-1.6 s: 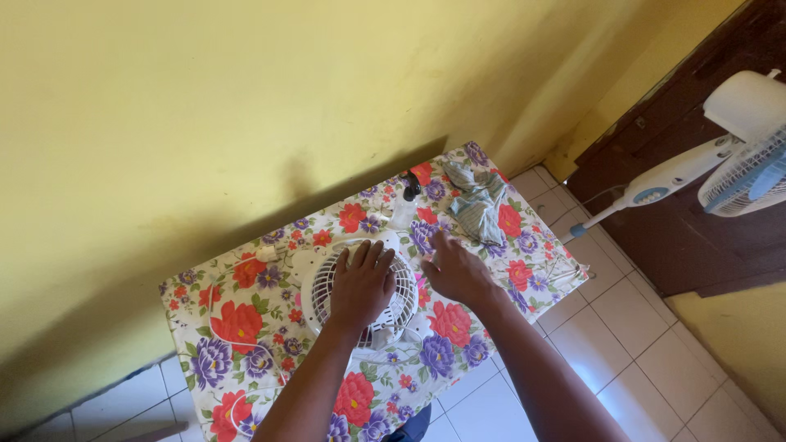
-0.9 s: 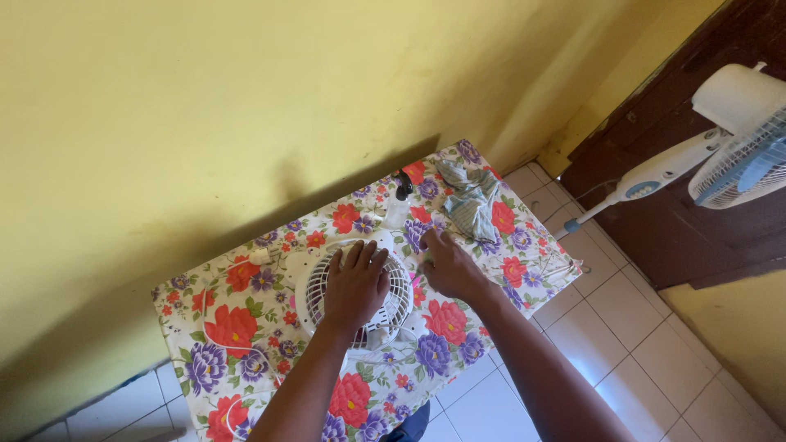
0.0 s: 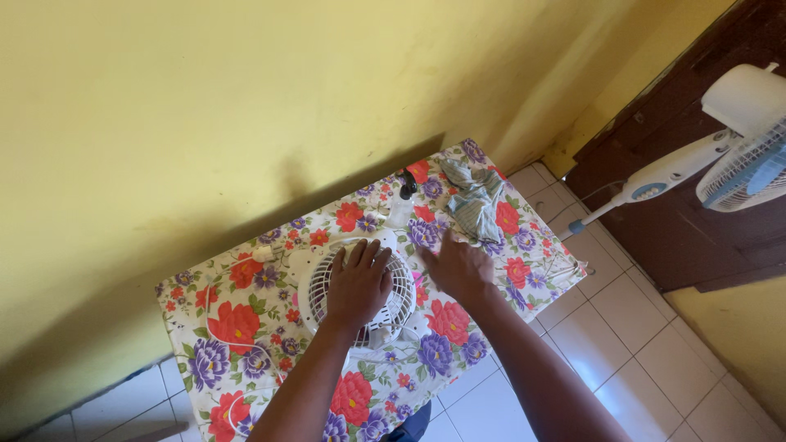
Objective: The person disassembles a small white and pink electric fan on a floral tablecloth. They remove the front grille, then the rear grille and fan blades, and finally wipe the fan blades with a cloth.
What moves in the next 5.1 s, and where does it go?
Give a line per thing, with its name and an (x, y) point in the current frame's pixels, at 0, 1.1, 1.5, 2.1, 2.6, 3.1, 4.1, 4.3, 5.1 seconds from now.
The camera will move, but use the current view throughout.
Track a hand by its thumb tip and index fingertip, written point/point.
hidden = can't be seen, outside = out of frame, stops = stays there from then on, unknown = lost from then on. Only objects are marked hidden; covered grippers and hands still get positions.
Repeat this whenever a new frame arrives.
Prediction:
green-handled screwdriver: hidden hidden hidden (428, 266) (432, 265) (435, 264) (469, 259) (478, 256) (517, 254)
left hand: (387, 272)/(386, 249) (386, 273)/(385, 251) (387, 273)/(385, 251) (388, 273)/(385, 251) (386, 273)/(384, 251) (388, 272)/(386, 250) (400, 266)/(402, 253) (420, 267)/(420, 253) (456, 264)/(452, 263)
right hand: (428, 252)/(447, 250) (422, 252)/(444, 244) (424, 249)/(440, 258) (423, 251)/(426, 239) (426, 263)/(443, 259) (435, 266)/(441, 257) (479, 254)/(484, 252) (491, 247)/(492, 249) (528, 249)/(527, 251)

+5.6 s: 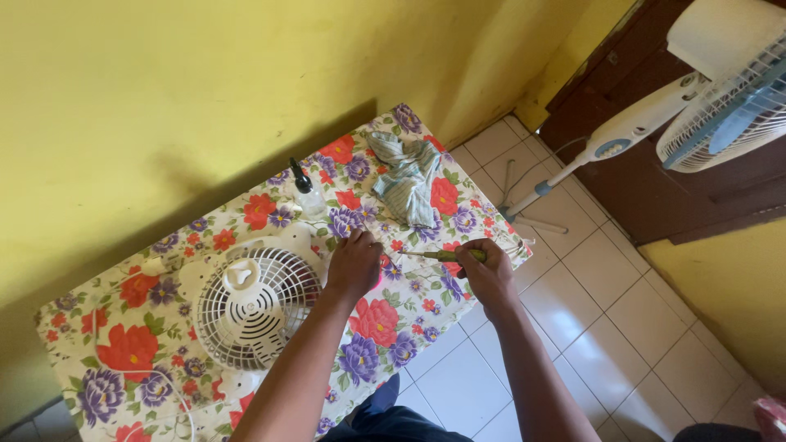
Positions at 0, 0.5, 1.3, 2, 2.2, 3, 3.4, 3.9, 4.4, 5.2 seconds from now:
small white and pink fan: (258, 303) (275, 304) (256, 310) (250, 315) stops
green-handled screwdriver: (445, 255) (400, 267) (376, 271) (369, 296) (362, 297) hidden hidden hidden hidden hidden
left hand: (375, 258)/(376, 253) (305, 289)/(294, 254) (265, 296)/(248, 251) (281, 318)/(248, 260) stops
right hand: (458, 251)/(460, 251) (414, 259)/(416, 259) (389, 265)/(400, 269) (368, 294)/(381, 287) (362, 297)/(372, 291) (324, 304)/(339, 288) (314, 289)/(342, 290) (319, 286)/(346, 286) (325, 285)/(353, 290) (323, 293)/(353, 292)

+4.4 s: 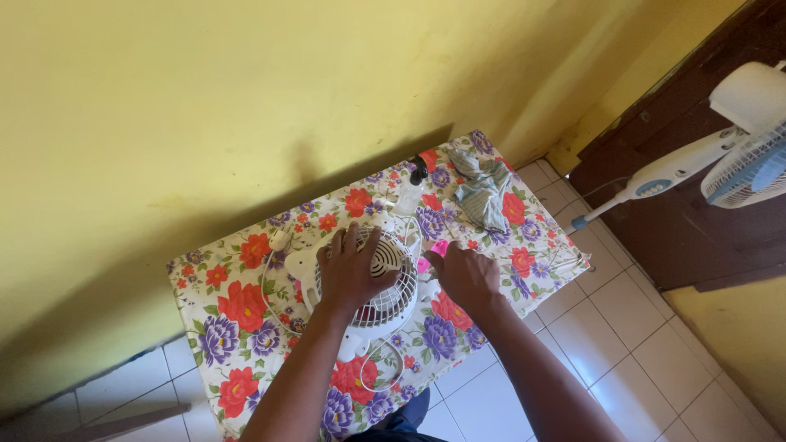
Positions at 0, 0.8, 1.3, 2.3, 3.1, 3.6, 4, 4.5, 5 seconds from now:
green-handled screwdriver: hidden hidden hidden (445, 252) (443, 281) (435, 287) hidden hidden hidden
left hand: (395, 276)/(376, 230) (394, 277)/(376, 230) (395, 277)/(376, 230) (394, 270)/(370, 226) (397, 269)/(364, 230) stops
right hand: (432, 257)/(453, 264) (431, 262)/(453, 265) (431, 259)/(449, 261) (443, 254)/(456, 250) (441, 273)/(451, 274) (431, 276)/(445, 276) (423, 281)/(447, 282) (416, 283)/(436, 270) (424, 278)/(432, 275)

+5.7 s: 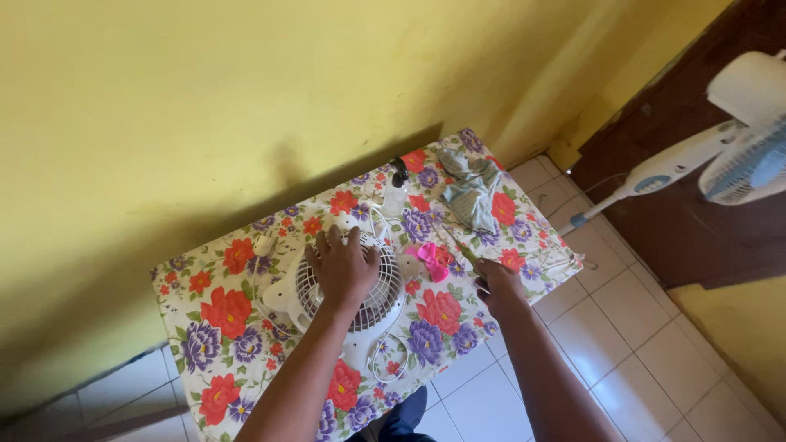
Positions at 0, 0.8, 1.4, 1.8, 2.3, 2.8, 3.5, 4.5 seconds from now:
small white and pink fan: (349, 282) (351, 289) (338, 297) (329, 280) (312, 288) (323, 306) (319, 304) (314, 301)
left hand: (373, 249)/(352, 229) (383, 235)/(371, 242) (358, 241)/(343, 249) (261, 235)/(277, 242) (217, 280)/(243, 265) (245, 293)/(277, 287) (247, 295)/(278, 304) (234, 264)/(258, 269)
right hand: (482, 263)/(479, 264) (463, 276)/(474, 265) (415, 281)/(406, 284) (384, 279)/(371, 280) (373, 278)/(355, 279) (376, 272)/(391, 251) (368, 270)/(386, 245) (365, 259)/(371, 234)

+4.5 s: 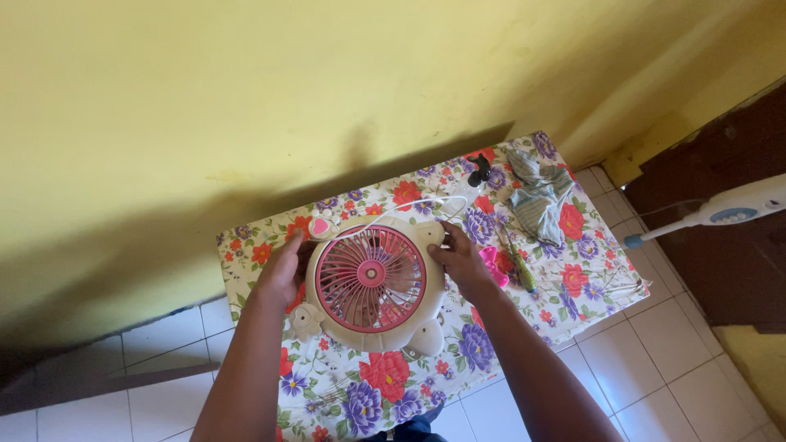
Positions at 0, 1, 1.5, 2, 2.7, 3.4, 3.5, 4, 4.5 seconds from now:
left hand: (299, 233)/(319, 241) (316, 235)/(317, 233) (301, 249)/(277, 253) (347, 246)/(328, 221) (342, 252)/(308, 247) (350, 240)/(312, 241) (349, 241)/(310, 244) (362, 250)/(323, 249) (358, 243)/(336, 246)
right hand: (430, 246)/(435, 222) (447, 253)/(444, 243) (451, 334)/(461, 329) (443, 345)/(455, 336) (440, 347)/(450, 341) (443, 323)/(449, 320) (444, 322)/(447, 313) (454, 320)/(447, 310) (488, 274)/(492, 271)

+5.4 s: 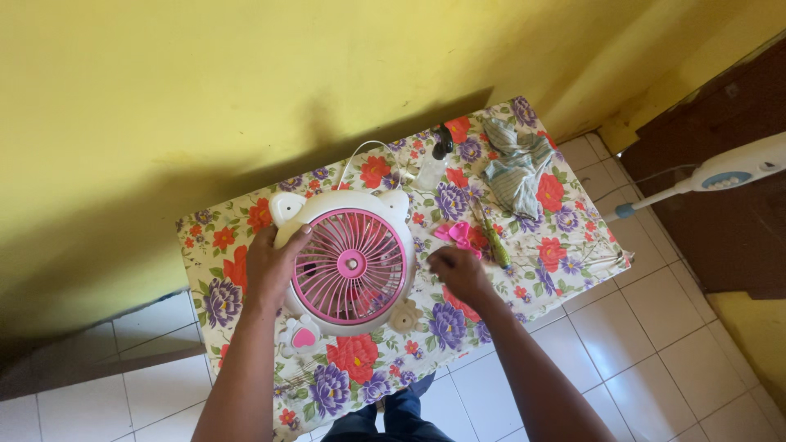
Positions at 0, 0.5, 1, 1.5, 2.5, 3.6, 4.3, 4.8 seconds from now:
small white and pink fan: (349, 263) (351, 246) (359, 245) (375, 255) (371, 258) (375, 258) stops
green-handled screwdriver: (495, 242) (495, 242) (491, 236) (505, 240) (468, 235) (464, 220) (472, 227) (468, 225)
left hand: (308, 228)/(299, 228) (301, 220)/(291, 222) (320, 212)/(309, 216) (345, 214)/(329, 211) (350, 213)/(331, 209) (357, 216)/(333, 211) (361, 220)/(334, 212) (362, 221)/(335, 213)
right hand: (433, 260)/(429, 261) (413, 297)/(406, 273) (481, 246)/(488, 239) (506, 250)/(513, 248) (489, 240)/(482, 238) (466, 214)/(477, 215) (465, 217)/(489, 217) (462, 218)/(482, 211)

